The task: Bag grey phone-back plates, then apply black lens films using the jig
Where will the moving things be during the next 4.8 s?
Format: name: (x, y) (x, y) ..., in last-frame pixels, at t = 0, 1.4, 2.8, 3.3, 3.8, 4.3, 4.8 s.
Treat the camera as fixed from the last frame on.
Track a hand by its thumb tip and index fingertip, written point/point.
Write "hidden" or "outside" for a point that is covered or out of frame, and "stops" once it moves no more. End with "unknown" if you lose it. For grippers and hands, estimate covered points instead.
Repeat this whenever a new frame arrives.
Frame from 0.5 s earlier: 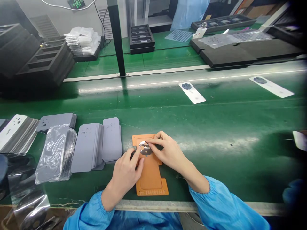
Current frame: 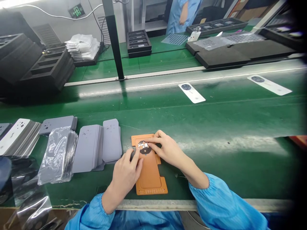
grey and white phone-back plate: hidden (129, 149) (145, 161) (145, 168) (143, 170) (124, 174) (131, 106)
left hand: (140, 158)/(139, 149) (120, 172)/(129, 163) (146, 194)/(155, 183) (145, 196)/(149, 185) (133, 183)/(135, 173) (123, 175)/(126, 163) (63, 214)/(67, 199)
right hand: (150, 143)/(144, 141) (149, 141)/(146, 132) (136, 172)/(136, 151) (153, 168)/(152, 153) (150, 170)/(152, 153) (138, 183)/(136, 165) (137, 111)/(138, 106)

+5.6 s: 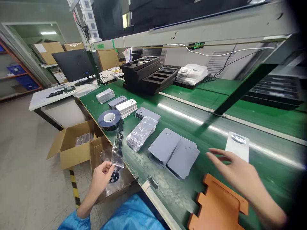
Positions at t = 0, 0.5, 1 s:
clear strip of black lens films: (117, 153) (142, 168) (141, 161)
left hand: (115, 165)/(114, 168) (144, 179)/(142, 161) (146, 172)/(146, 168)
right hand: (208, 154)/(208, 153) (145, 190)/(145, 173) (155, 182)/(147, 172)

